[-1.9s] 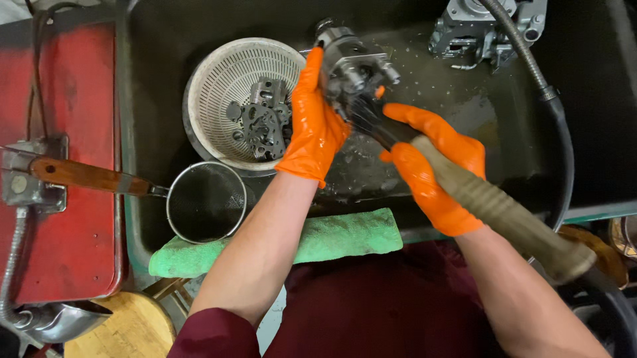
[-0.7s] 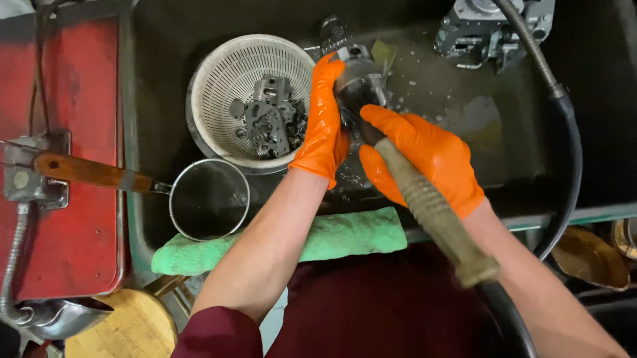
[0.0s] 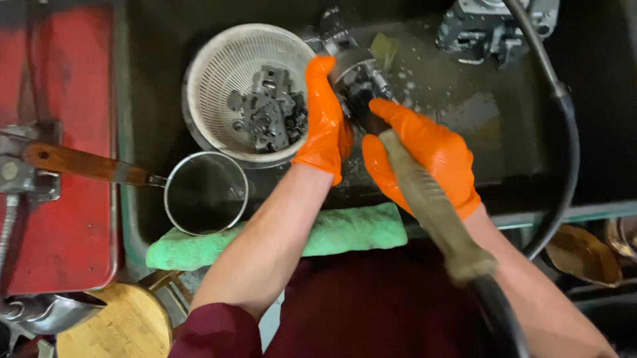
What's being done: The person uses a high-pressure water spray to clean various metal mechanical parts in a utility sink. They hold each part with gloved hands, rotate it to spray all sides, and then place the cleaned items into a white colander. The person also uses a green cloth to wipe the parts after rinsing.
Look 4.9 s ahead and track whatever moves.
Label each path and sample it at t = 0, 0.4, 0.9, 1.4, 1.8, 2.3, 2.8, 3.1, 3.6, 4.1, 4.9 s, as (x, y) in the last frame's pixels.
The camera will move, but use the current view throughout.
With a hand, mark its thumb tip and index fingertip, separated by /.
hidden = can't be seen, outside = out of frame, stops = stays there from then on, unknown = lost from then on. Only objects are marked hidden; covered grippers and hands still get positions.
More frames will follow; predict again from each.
hose-fed cleaning brush with tan handle: (418, 187) (425, 189) (486, 210) (506, 225) (478, 212) (491, 182) (461, 187) (438, 181) (420, 179) (433, 187) (436, 185)
cylindrical metal pump head with studs: (356, 78) (356, 83) (353, 81) (339, 75) (341, 80) (344, 83) (353, 83) (353, 84) (358, 83) (350, 84) (353, 83)
left hand: (325, 56)/(356, 58) (331, 65)/(352, 69) (325, 61)/(347, 65) (305, 62)/(330, 63) (308, 64)/(336, 60) (313, 63)/(344, 59) (316, 63)/(336, 64) (319, 61)/(337, 66) (325, 61)/(335, 79) (316, 63)/(342, 50) (319, 58)/(348, 62)
right hand: (387, 135)/(383, 107) (385, 142)/(384, 102) (417, 154)/(409, 105) (434, 166)/(420, 112) (409, 150)/(402, 103) (425, 134)/(405, 107) (400, 140)/(394, 99) (409, 138)/(389, 113) (393, 137)/(374, 116) (408, 143)/(390, 116) (389, 152)/(384, 112)

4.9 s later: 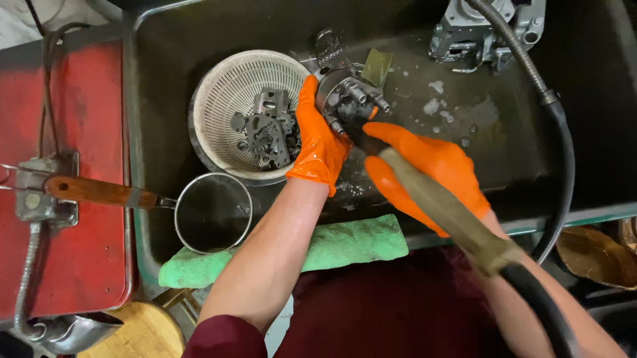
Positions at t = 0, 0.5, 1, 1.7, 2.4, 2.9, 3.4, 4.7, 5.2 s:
hose-fed cleaning brush with tan handle: (426, 194) (427, 183) (416, 184) stops
cylindrical metal pump head with studs: (346, 97) (338, 84) (390, 85) (346, 80) (301, 120) (275, 108) (268, 108) (337, 93) (363, 111)
green cloth: (315, 248) (315, 248) (315, 248) (315, 248) (222, 275) (281, 265) (279, 264) (304, 282) (304, 282)
left hand: (313, 76)/(341, 78) (306, 63)/(317, 44) (384, 81)/(366, 33) (325, 45)/(328, 42) (289, 96)/(278, 86) (240, 85)/(251, 71) (234, 81)/(258, 108) (362, 104)/(327, 61) (334, 188)/(316, 127)
right hand: (381, 163)/(375, 125) (444, 162)/(436, 136) (368, 110)/(390, 67) (352, 262)/(376, 237) (276, 257)/(268, 238) (289, 233)/(291, 226) (295, 247)/(292, 235) (325, 156)/(346, 63) (368, 112)/(361, 82)

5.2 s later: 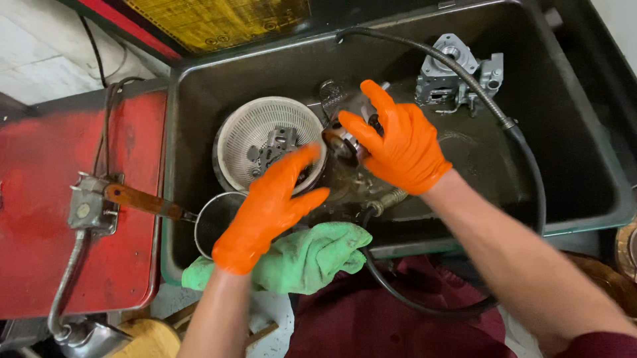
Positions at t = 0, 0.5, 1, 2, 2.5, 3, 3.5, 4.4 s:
hose-fed cleaning brush with tan handle: (394, 197) (394, 197) (394, 197) (394, 197) (394, 197) (394, 197) (394, 197) (373, 186)
cylindrical metal pump head with studs: (350, 137) (388, 108) (395, 116) (381, 128) (371, 124) (393, 123) (418, 121) (467, 116)
green cloth: (297, 259) (303, 270) (299, 258) stops
left hand: (329, 198)/(315, 150) (304, 273)/(315, 245) (311, 230)/(314, 205) (337, 194)/(326, 166) (327, 135)/(342, 141) (331, 112)/(331, 116) (294, 141)/(288, 150) (252, 111)/(257, 126)
right hand: (354, 138)/(348, 116) (377, 148)/(402, 92) (377, 137)/(394, 112) (390, 110)/(380, 118) (372, 128)/(369, 103) (371, 133)/(389, 111) (440, 135)/(456, 114) (409, 198)/(404, 182)

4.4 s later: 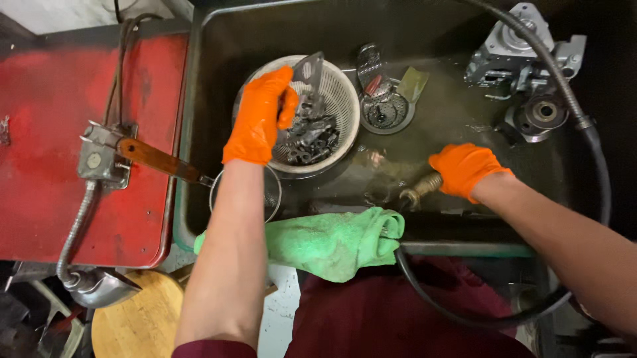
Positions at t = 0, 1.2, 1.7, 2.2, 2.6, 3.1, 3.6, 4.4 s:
hose-fed cleaning brush with tan handle: (432, 183) (537, 131) (494, 175) (593, 125) (537, 132) (487, 180) (512, 158) (486, 166)
triangular metal bracket plate with holes: (307, 76) (398, 99) (411, 99) (411, 110) (411, 108) (408, 110) (417, 104) (425, 103)
left hand: (286, 72)/(290, 89) (373, 86)/(372, 114) (381, 89)/(371, 115) (387, 98)/(385, 118) (385, 90)/(388, 108) (382, 110)/(378, 119) (391, 106)/(390, 110) (390, 114)/(390, 124)
right hand: (440, 189)/(437, 170) (423, 126)/(415, 117) (429, 160)/(416, 145) (581, 160)/(486, 147) (446, 160)/(427, 131) (417, 156)/(411, 141) (430, 142)/(425, 120) (397, 150)/(391, 128)

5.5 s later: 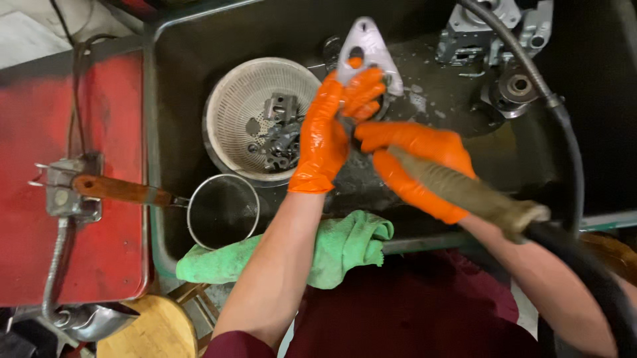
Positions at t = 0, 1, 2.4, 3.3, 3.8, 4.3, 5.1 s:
hose-fed cleaning brush with tan handle: (440, 182) (417, 189) (423, 175) (407, 175) (424, 164) (449, 157) (411, 196)
triangular metal bracket plate with holes: (362, 66) (357, 70) (345, 72) (332, 106) (355, 111) (348, 124) (358, 116)
left hand: (332, 84)/(347, 63) (330, 89)/(344, 68) (320, 84)/(339, 66) (297, 89)/(321, 61) (323, 84)/(366, 74) (327, 91)/(371, 84) (349, 100)/(368, 86)
right hand: (363, 165)/(353, 149) (394, 161)/(380, 163) (396, 169)/(378, 158) (399, 142)/(403, 130) (370, 141)/(361, 108) (387, 131)/(378, 104) (365, 172)/(348, 144)

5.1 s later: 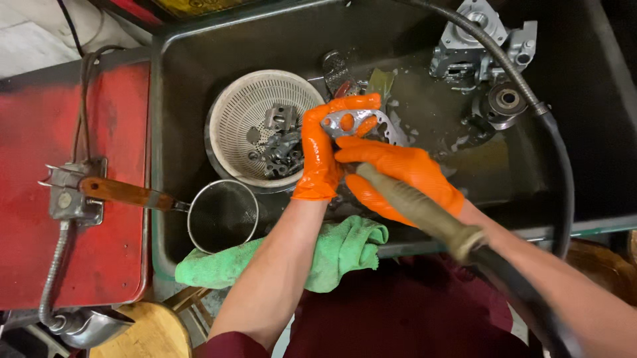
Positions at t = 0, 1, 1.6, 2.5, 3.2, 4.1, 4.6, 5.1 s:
hose-fed cleaning brush with tan handle: (406, 199) (396, 169) (421, 158) (480, 138) (452, 158) (491, 144) (470, 154) (489, 148)
triangular metal bracket plate with holes: (356, 124) (329, 127) (342, 124) hidden (382, 129) (375, 119) stops
left hand: (347, 109)/(366, 96) (308, 98)/(321, 91) (327, 100)/(351, 91) (372, 154)/(380, 134) (347, 107)/(365, 126) (343, 108)/(361, 121) (354, 102)/(369, 127) (350, 101)/(370, 133)
right hand: (363, 176)/(347, 149) (370, 134)/(359, 116) (380, 136)/(370, 111) (422, 123)/(420, 108) (389, 131)/(393, 112) (428, 113)/(427, 88) (406, 123)/(399, 101) (426, 114)/(414, 92)

